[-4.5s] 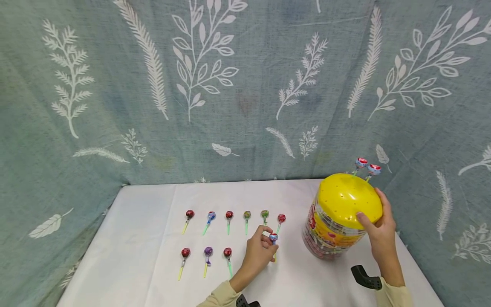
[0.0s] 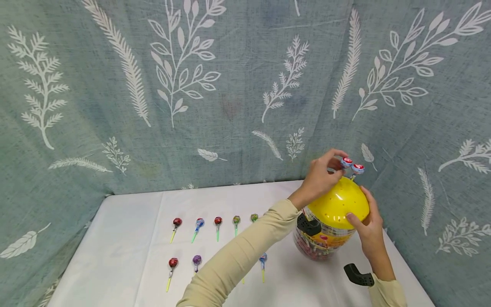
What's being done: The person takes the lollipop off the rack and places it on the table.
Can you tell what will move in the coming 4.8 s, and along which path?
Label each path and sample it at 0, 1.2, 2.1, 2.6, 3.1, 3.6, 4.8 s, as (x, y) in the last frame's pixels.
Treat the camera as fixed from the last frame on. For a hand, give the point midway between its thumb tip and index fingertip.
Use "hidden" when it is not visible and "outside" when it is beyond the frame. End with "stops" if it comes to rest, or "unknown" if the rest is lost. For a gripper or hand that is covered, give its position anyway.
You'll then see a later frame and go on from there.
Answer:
blue and red lollipop with green stick: (346, 164) (328, 163) (302, 186) (296, 198) (290, 209) (284, 221) (277, 251)
left hand: (336, 164) (319, 164) (293, 187) (288, 197) (283, 208) (277, 219) (270, 248)

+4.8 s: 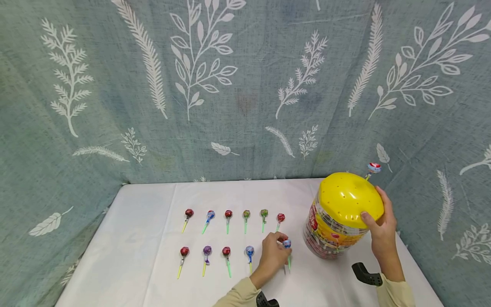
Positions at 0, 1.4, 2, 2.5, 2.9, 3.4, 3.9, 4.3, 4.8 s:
blue and red lollipop with yellow stick: (374, 169) (374, 169) (374, 169) (374, 169) (374, 169) (375, 169) (366, 149) (325, 158) (303, 179)
left hand: (280, 244) (278, 242) (292, 207) (313, 181) (343, 167) (366, 169) (357, 149) (318, 156) (296, 177)

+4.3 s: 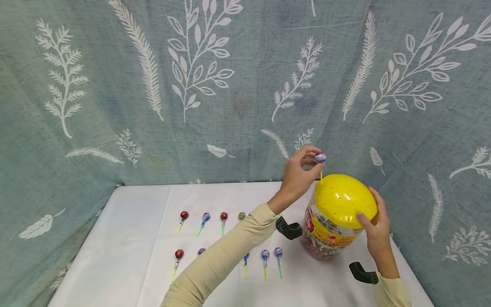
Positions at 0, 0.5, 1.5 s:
blue and red lollipop with yellow stick: (320, 160) (298, 181) (294, 223)
left hand: (313, 159) (291, 180) (285, 221)

